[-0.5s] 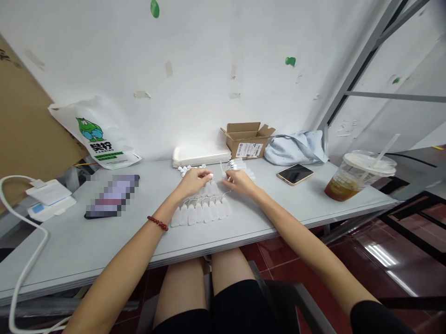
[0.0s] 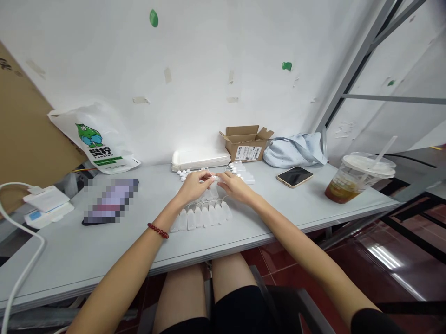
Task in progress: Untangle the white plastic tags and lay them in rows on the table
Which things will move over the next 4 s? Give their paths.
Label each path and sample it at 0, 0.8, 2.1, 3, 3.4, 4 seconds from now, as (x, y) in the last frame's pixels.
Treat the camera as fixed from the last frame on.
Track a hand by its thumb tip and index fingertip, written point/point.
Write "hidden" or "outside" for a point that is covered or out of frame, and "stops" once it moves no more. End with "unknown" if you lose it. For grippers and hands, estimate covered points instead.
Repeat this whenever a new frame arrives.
right hand: (220, 183)/(214, 177) (223, 172)/(224, 177) (222, 168)/(228, 180) (221, 173)/(225, 180) stops

